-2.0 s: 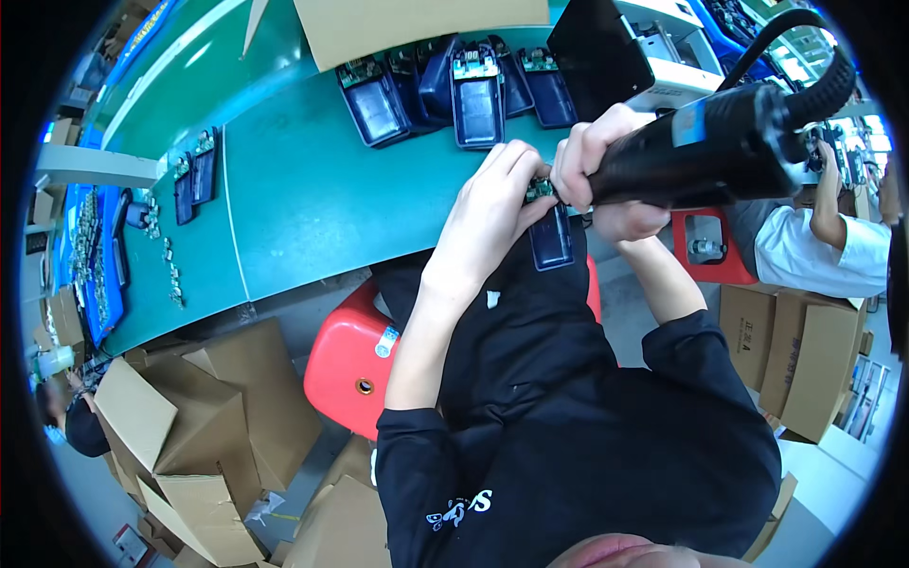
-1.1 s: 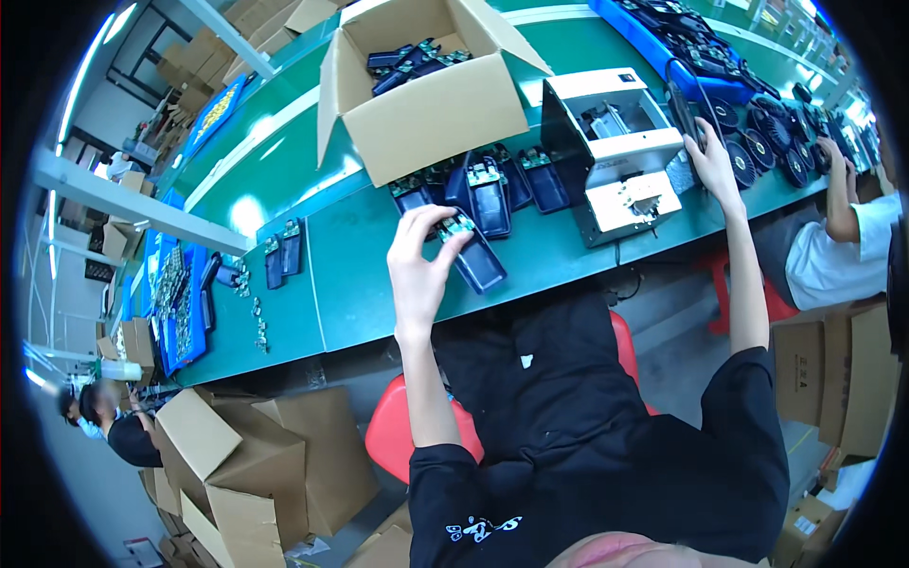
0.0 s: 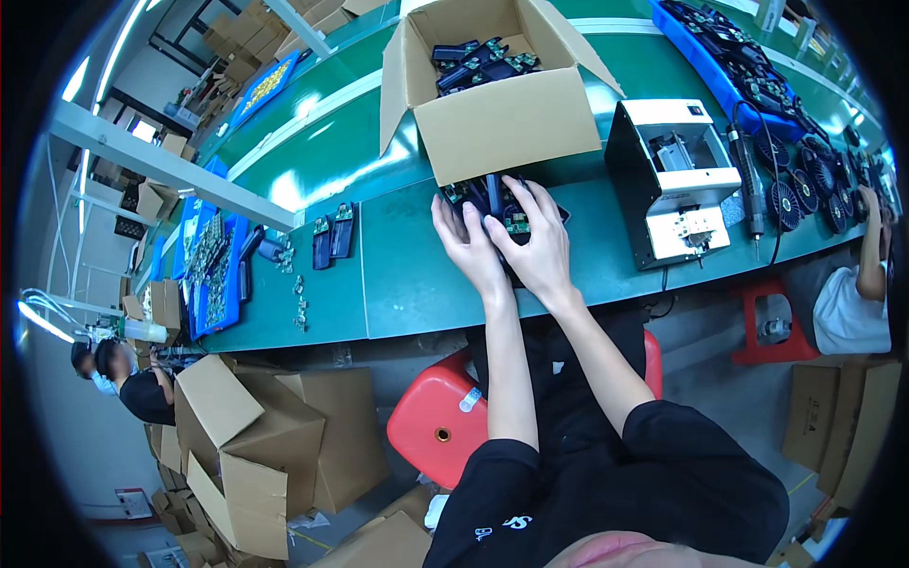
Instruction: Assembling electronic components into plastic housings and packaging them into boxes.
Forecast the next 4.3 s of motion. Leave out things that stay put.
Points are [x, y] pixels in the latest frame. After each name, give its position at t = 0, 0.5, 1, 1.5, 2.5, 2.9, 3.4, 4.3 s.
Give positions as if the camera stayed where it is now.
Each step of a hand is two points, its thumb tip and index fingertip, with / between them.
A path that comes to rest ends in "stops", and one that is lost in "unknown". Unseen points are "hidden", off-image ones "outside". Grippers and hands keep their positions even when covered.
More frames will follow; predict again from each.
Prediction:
bunch of dark blue housings: [500, 213] [453, 230] [443, 236] [413, 248] [480, 59] [473, 79] [473, 68] [473, 68]
left hand: [464, 205]/[439, 194] [420, 246]/[400, 221] [403, 255]/[395, 222] [373, 287]/[368, 249] [429, 21]/[438, 21] [445, 38]/[437, 31] [445, 201]/[442, 177] [361, 131]/[371, 116]
right hand: [491, 221]/[512, 179] [450, 251]/[453, 202] [432, 256]/[427, 222] [402, 278]/[391, 250] [448, 37]/[456, 31] [454, 50]/[462, 47] [450, 15]/[458, 11] [469, 1]/outside

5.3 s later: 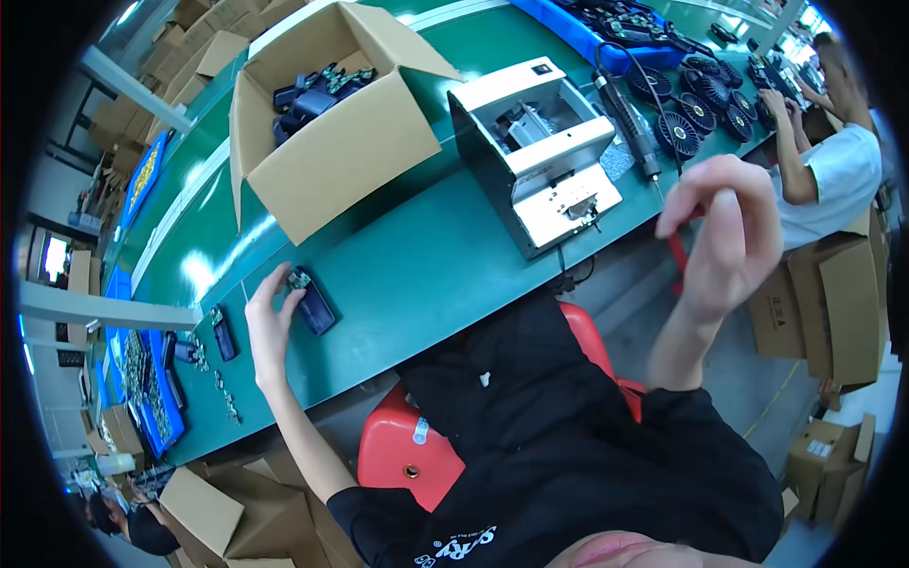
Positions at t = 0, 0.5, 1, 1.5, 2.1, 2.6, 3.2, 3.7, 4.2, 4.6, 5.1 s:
black electric screwdriver: [626, 124] [623, 111] [723, 171] [748, 180] [739, 193] [754, 183] [697, 155] [679, 162] [607, 220] [594, 225] [590, 215]
dark blue housing with circuit board: [311, 301] [410, 298] [436, 304] [453, 307] [454, 306] [504, 292] [516, 288] [512, 291] [519, 294] stops
left hand: [298, 291]/[289, 269] [394, 287]/[383, 265] [418, 291]/[404, 276] [435, 292]/[422, 275] [435, 293]/[422, 276] [489, 276]/[478, 258] [503, 274]/[491, 254] [502, 277]/[491, 256] [509, 279]/[499, 259] stops
right hand: [712, 189]/[683, 152] [626, 136]/[647, 122] [752, 168]/[705, 159] [795, 186]/[740, 187] [792, 210]/[722, 200] [813, 227]/[730, 186] [759, 238]/[646, 167] [743, 237]/[631, 187] [648, 309]/[543, 240] [633, 335]/[526, 248] [632, 334]/[522, 251]

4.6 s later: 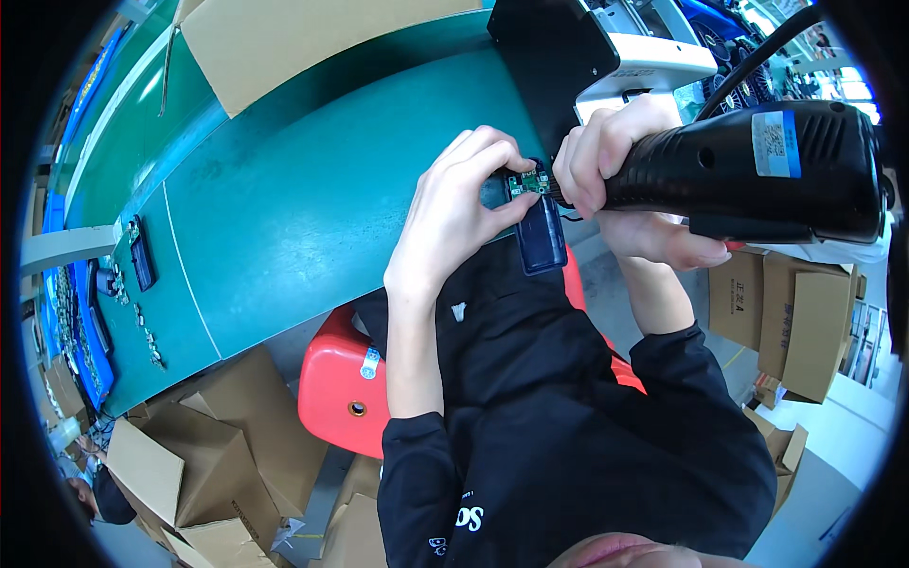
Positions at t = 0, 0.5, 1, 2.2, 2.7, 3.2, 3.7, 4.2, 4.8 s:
black electric screwdriver: [731, 170] [726, 154] [725, 161] [692, 173] [732, 236] [734, 218] [793, 239] [838, 251] [854, 186]
dark blue housing with circuit board: [537, 222] [536, 225] [536, 226] [520, 228] [396, 75] stops
dark blue housing with circuit board: [141, 254] [141, 254] [141, 254] [141, 254] [141, 254] [146, 250] [221, 257] [360, 262] [501, 241]
left hand: [524, 197]/[520, 169] [525, 200]/[522, 172] [526, 201]/[523, 173] [506, 196]/[501, 166] [233, 160]/[228, 135] [143, 242]/[139, 220] [199, 250]/[189, 227] [334, 246]/[320, 220] [485, 217]/[479, 190]
right hand: [731, 323]/[611, 164] [729, 322]/[601, 166] [718, 327]/[593, 171] [704, 298]/[592, 175] [739, 312]/[677, 215] [738, 283]/[668, 204] [797, 300]/[716, 224] [840, 322]/[780, 224] [879, 271]/[829, 165]

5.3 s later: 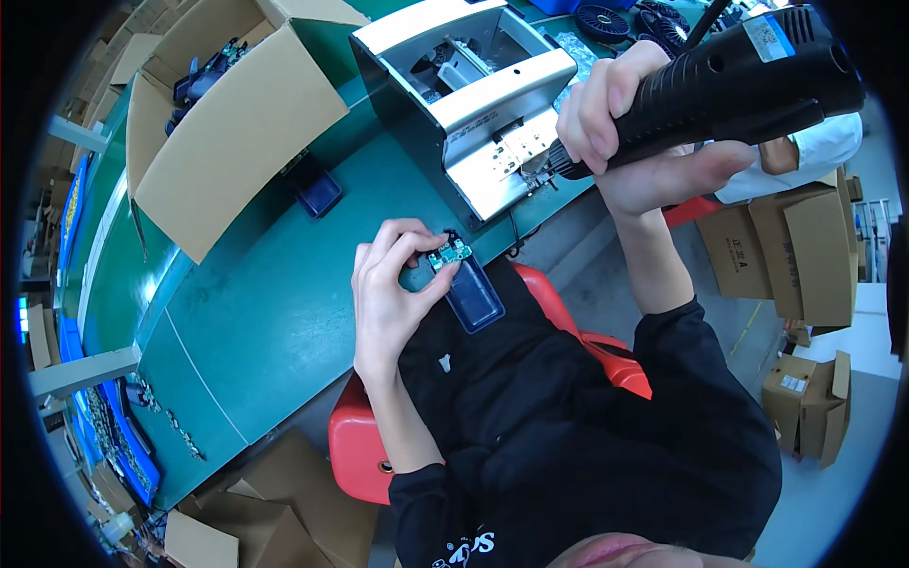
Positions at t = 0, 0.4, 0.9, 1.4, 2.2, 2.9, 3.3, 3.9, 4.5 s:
black electric screwdriver: [710, 97] [691, 97] [616, 202] [556, 189] [517, 213] [451, 211] [476, 239] [312, 334] [340, 292]
dark blue housing with circuit board: [467, 284] [465, 284] [469, 283] [467, 287] [463, 299] [464, 308] [438, 329] [214, 504] [148, 94]
left hand: [447, 272]/[436, 248] [447, 273]/[435, 248] [454, 269]/[441, 247] [455, 269]/[440, 249] [444, 272]/[429, 251] [441, 274]/[427, 246] [408, 307]/[394, 274] [176, 471]/[144, 449] [154, 90]/[142, 69]
right hand: [769, 198]/[623, 107] [749, 206]/[596, 119] [729, 301]/[554, 211] [631, 319]/[471, 226] [464, 318]/[424, 249] [443, 312]/[422, 237] [465, 335]/[418, 276] [342, 351]/[332, 310] [361, 297]/[312, 288]

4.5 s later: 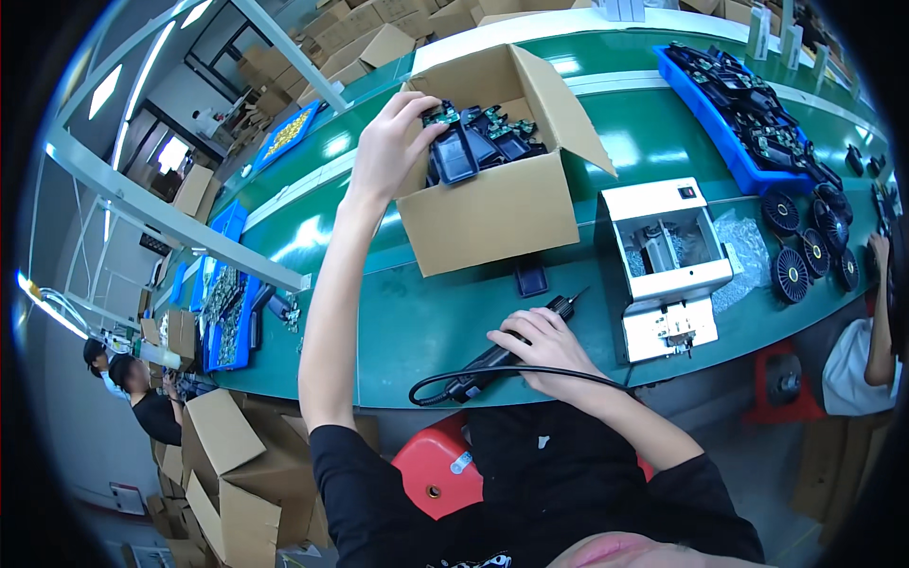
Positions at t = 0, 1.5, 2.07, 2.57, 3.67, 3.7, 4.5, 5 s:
black electric screwdriver: [508, 351] [501, 358] [496, 365] [502, 359] [506, 380] stops
dark blue housing with circuit board: [530, 275] [535, 278] [436, 151] [470, 146] hidden hidden hidden hidden
empty dark blue housing: hidden hidden [252, 334] [252, 334] [252, 334] [252, 334] [267, 316] [264, 319]
left hand: [442, 130]/[435, 105] [526, 311]/[526, 296] [468, 171]/[454, 164] [513, 172]/[496, 170] [361, 435]/[355, 419] [352, 433]/[347, 420] [276, 319]/[260, 314] [270, 321]/[258, 319]
right hand: [522, 363]/[495, 338] [537, 354]/[509, 332] [537, 352]/[508, 331] [554, 358]/[525, 331] [546, 301]/[544, 259] [539, 298]/[541, 258] [445, 381]/[443, 345] [312, 376]/[307, 357]

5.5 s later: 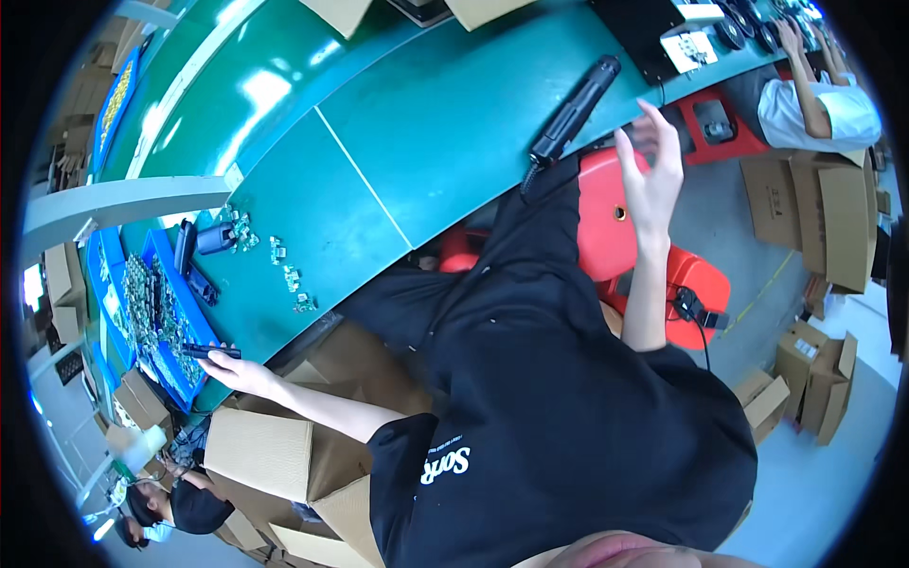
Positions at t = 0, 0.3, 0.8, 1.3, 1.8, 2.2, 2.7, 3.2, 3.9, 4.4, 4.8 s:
empty dark blue housing: [210, 352] [266, 350] [320, 349] [306, 331] [308, 329] [311, 336] [318, 344] [320, 347] [316, 325] [340, 325] [339, 321]
small green circuit board: hidden hidden [297, 273] [317, 318] [309, 321] [308, 331] [301, 339] [302, 344] hidden hidden hidden
left hand: [208, 351]/[201, 349] [250, 367]/[249, 332] [303, 362]/[308, 329] [301, 326]/[302, 310] [313, 327]/[287, 312] [314, 335]/[296, 313] [316, 337]/[306, 313] [315, 341]/[313, 319] [321, 327]/[317, 307] [339, 317]/[348, 301] [341, 313]/[351, 303]
right hand: [620, 135]/[630, 116] [474, 165]/[465, 137] [298, 277]/[288, 259] [325, 306]/[308, 298] [326, 318]/[310, 307] [316, 318]/[298, 317] [313, 321]/[291, 325] [313, 326]/[294, 330] [322, 307]/[305, 307] [350, 282]/[338, 282] [351, 283]/[339, 282]

